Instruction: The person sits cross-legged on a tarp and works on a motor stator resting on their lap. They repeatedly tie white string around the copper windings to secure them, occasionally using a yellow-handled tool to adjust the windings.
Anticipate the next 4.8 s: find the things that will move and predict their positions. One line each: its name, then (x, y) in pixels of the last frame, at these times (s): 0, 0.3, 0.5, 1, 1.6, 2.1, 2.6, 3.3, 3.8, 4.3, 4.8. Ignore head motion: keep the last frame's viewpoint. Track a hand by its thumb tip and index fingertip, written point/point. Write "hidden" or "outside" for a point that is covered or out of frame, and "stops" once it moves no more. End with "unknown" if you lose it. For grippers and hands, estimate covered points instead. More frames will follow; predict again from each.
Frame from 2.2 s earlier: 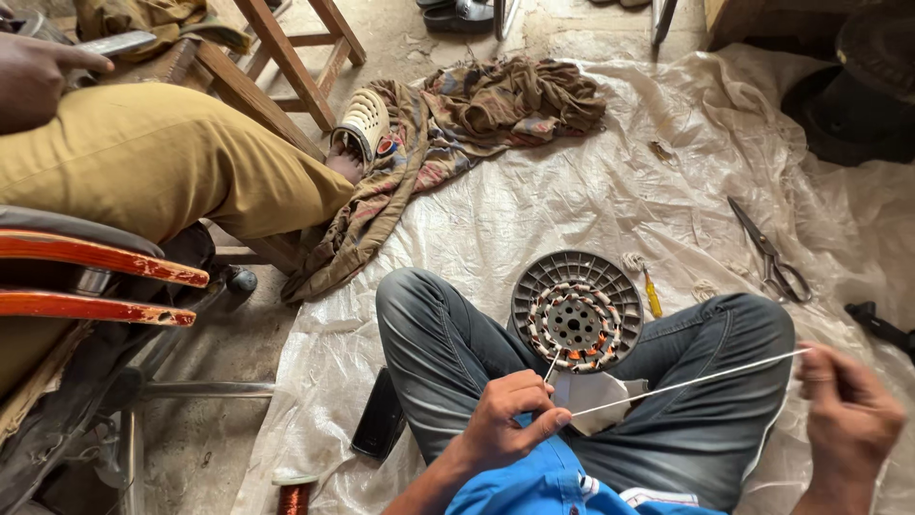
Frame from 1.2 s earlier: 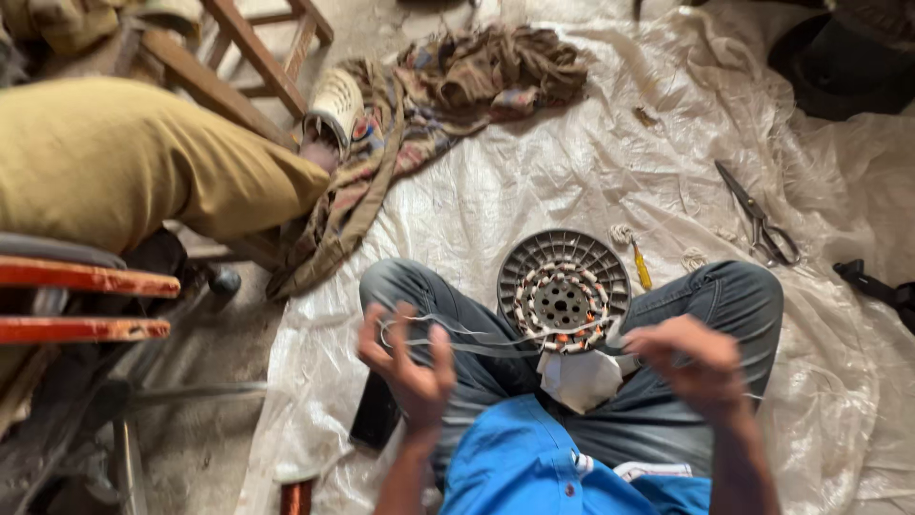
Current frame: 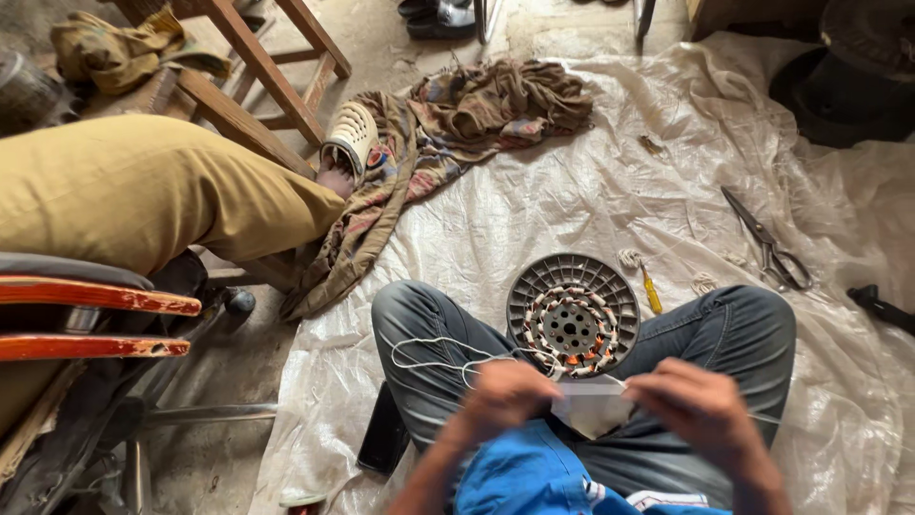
white string: (450, 359) (471, 354) (448, 355) (457, 354) (446, 344) (454, 351) (444, 344) stops
yellow-handled screwdriver: (650, 292) (650, 292) (650, 292) (650, 292) (650, 292) (650, 292) (650, 292) (646, 269) (643, 257) (610, 376) (611, 375)
left hand: (542, 394)/(547, 388) (411, 324)/(400, 308) (587, 412)/(580, 379) (555, 430)/(554, 431) (564, 393)/(556, 368) (571, 397)/(572, 393) (552, 374)/(549, 365) (566, 385)/(572, 332) (591, 382)/(589, 305) (597, 375)/(568, 335) (595, 379)/(576, 350)
right hand: (639, 399)/(636, 383) (697, 366)/(699, 351) (609, 409)/(608, 395) (656, 373)/(656, 357) (632, 369)/(626, 346) (589, 390)/(587, 374) (591, 395)/(593, 380) (648, 290)/(649, 286) (641, 271)/(653, 266) (616, 396)/(616, 369) (617, 397)/(613, 370)

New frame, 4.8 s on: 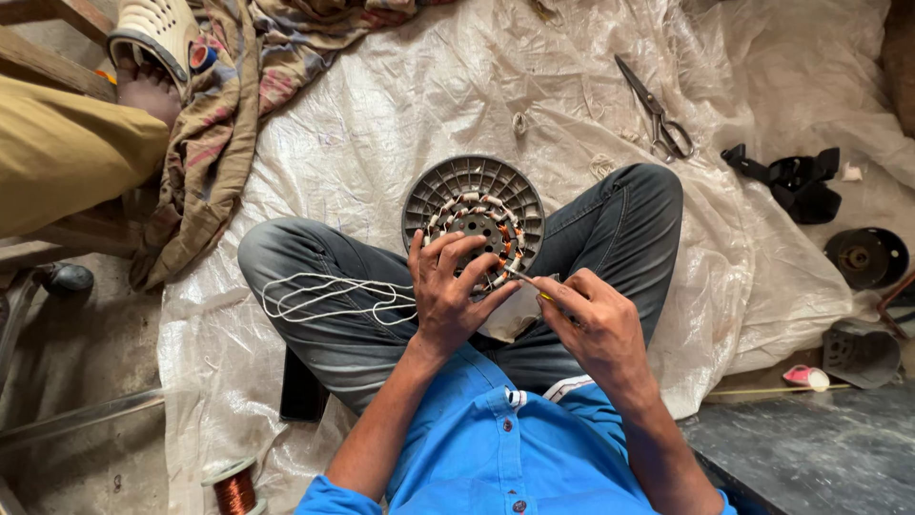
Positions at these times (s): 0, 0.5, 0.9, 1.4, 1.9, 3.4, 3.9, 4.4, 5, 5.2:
yellow-handled screwdriver: (535, 286) (534, 293) (524, 287) (522, 282) (531, 288) (512, 274) (520, 289) (525, 285) (572, 153) (555, 187)
left hand: (516, 287)/(495, 261) (513, 286)/(497, 260) (514, 286)/(487, 256) (506, 292)/(486, 255) (501, 293)/(476, 242) (493, 290)/(490, 260) (496, 292)/(491, 262) (494, 295)/(490, 263) (467, 307)/(440, 289) (482, 315)/(457, 298)
right hand: (541, 303)/(535, 279) (522, 296)/(523, 274) (521, 293)/(519, 270) (514, 288)/(528, 280) (515, 283)/(522, 289) (518, 277)/(511, 281) (503, 282)/(513, 274) (515, 287)/(525, 274) (568, 154)/(572, 130) (564, 184)/(572, 174)

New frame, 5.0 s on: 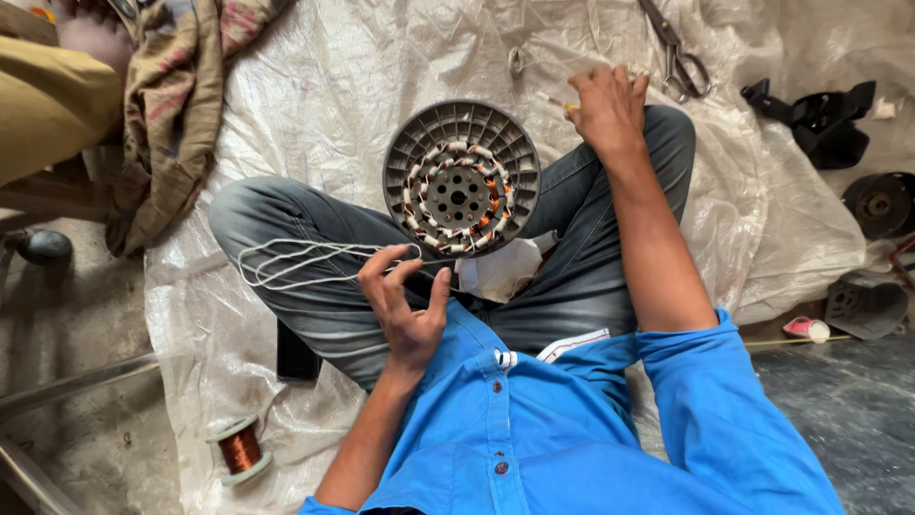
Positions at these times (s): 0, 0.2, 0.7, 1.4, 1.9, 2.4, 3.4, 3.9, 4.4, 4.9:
white string: (307, 263) (316, 267) (380, 306) (630, 309) (595, 266) (394, 281) (305, 302) (340, 283) (317, 299) (320, 296)
yellow-handled screwdriver: (568, 106) (548, 143) (545, 155) stops
left hand: (454, 273)/(425, 255) (471, 281)/(445, 264) (518, 349)/(508, 340) (486, 335)/(487, 329) (469, 359)/(454, 302) (201, 314)/(212, 312) (450, 330)/(430, 299) (233, 277)/(220, 268) (462, 295)/(465, 280) (501, 309)/(496, 298)
right hand: (565, 108)/(569, 80) (558, 140)/(567, 130) (501, 287)/(486, 289) (855, 236)/(826, 264) (495, 349)/(499, 336) (574, 258)/(576, 248) (498, 316)/(493, 304) (563, 234)/(560, 221) (528, 276)/(525, 261) (542, 246)/(527, 232)

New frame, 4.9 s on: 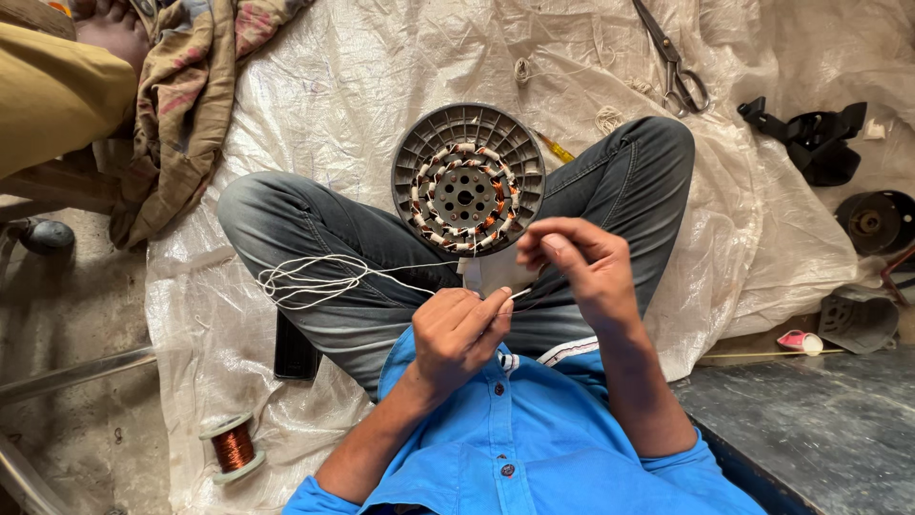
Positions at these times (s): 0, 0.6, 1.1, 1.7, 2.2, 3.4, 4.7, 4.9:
white string: (329, 280) (330, 278) (321, 284) (318, 280) (315, 281) (316, 279) (449, 254) (448, 259)
left hand: (508, 300)/(504, 288) (445, 296)/(437, 278) (483, 271)/(476, 269) (499, 254)/(470, 204) (477, 263)/(472, 219) (492, 255)/(488, 230) (429, 277)/(456, 284) (461, 288)/(476, 295)
right hand: (550, 238)/(535, 224) (532, 273)/(527, 260) (510, 271)/(511, 255) (511, 186)/(513, 177) (502, 200)/(501, 190) (482, 211)/(478, 196) (791, 166)/(793, 163) (644, 193)/(654, 180)

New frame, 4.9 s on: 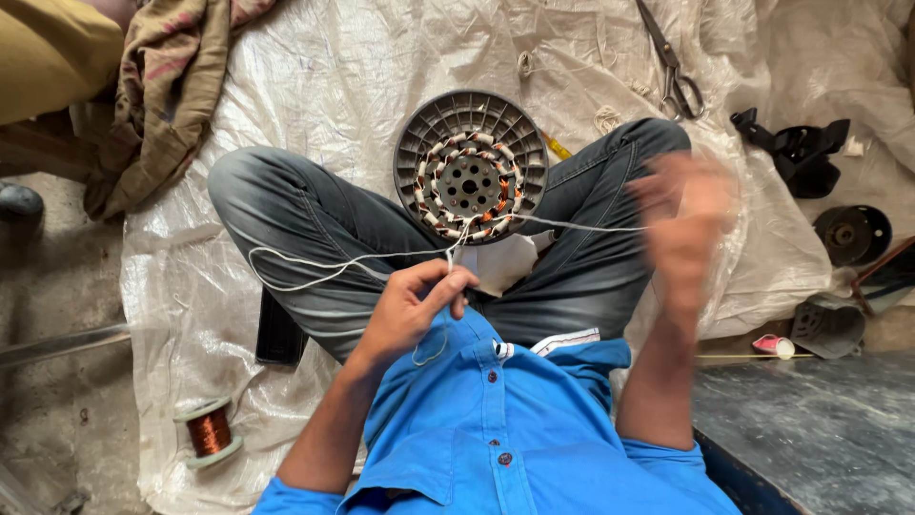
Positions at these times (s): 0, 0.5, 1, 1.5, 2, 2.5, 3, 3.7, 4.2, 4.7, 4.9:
white string: (446, 250) (458, 250) (595, 208) (508, 248) (473, 251) (490, 243) (514, 209) (499, 192) (504, 246) (542, 307) (507, 249)
left hand: (461, 280)/(474, 287) (451, 276)/(464, 283) (459, 280)/(471, 287) (463, 281)/(474, 285) (474, 281)/(492, 271) (449, 200)/(438, 167) (477, 238)/(475, 217) (487, 251)/(474, 212) stops
right hand: (643, 196)/(653, 184) (739, 189)/(758, 187) (844, 179)/(846, 185) (554, 318)/(538, 306) (557, 245)/(567, 221) (489, 259)/(486, 248) (498, 219)/(503, 213) (522, 207)/(544, 185) (524, 306)/(512, 289) (546, 240)/(553, 228) (500, 253)/(499, 254)

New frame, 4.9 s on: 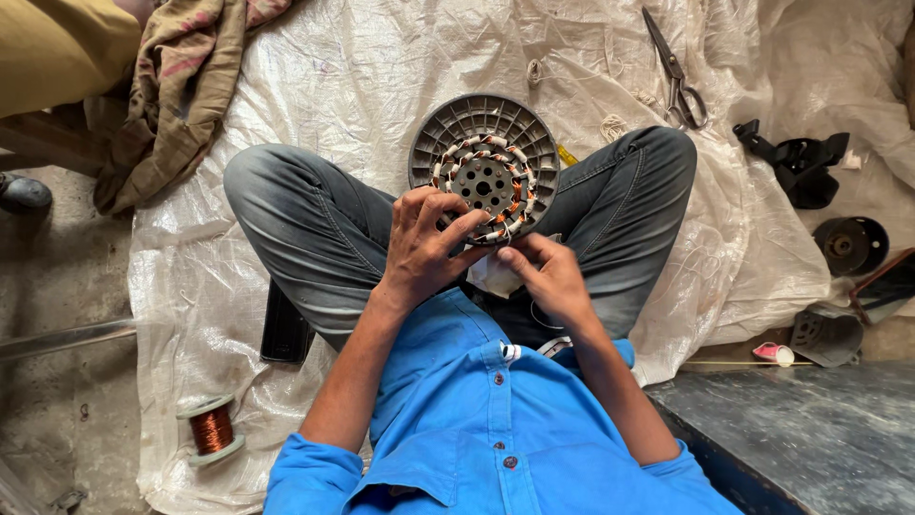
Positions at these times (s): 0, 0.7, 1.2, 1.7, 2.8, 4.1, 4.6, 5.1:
white string: (512, 249) (481, 246) (465, 246) (452, 259) (516, 310) (545, 255) (422, 254) (366, 263)
left hand: (487, 250)/(484, 215) (478, 242)/(483, 214) (494, 240)/(466, 200) (495, 230)/(445, 170) (495, 298)/(506, 283) (477, 298)/(482, 291) (148, 257)/(109, 251) (510, 309)/(513, 306)
right hand: (505, 252)/(504, 254) (470, 274)/(481, 273) (447, 287)/(451, 281) (455, 296)/(448, 286) (543, 330)/(540, 319) (554, 333)/(537, 237) (818, 202)/(801, 185) (603, 254)/(578, 222)

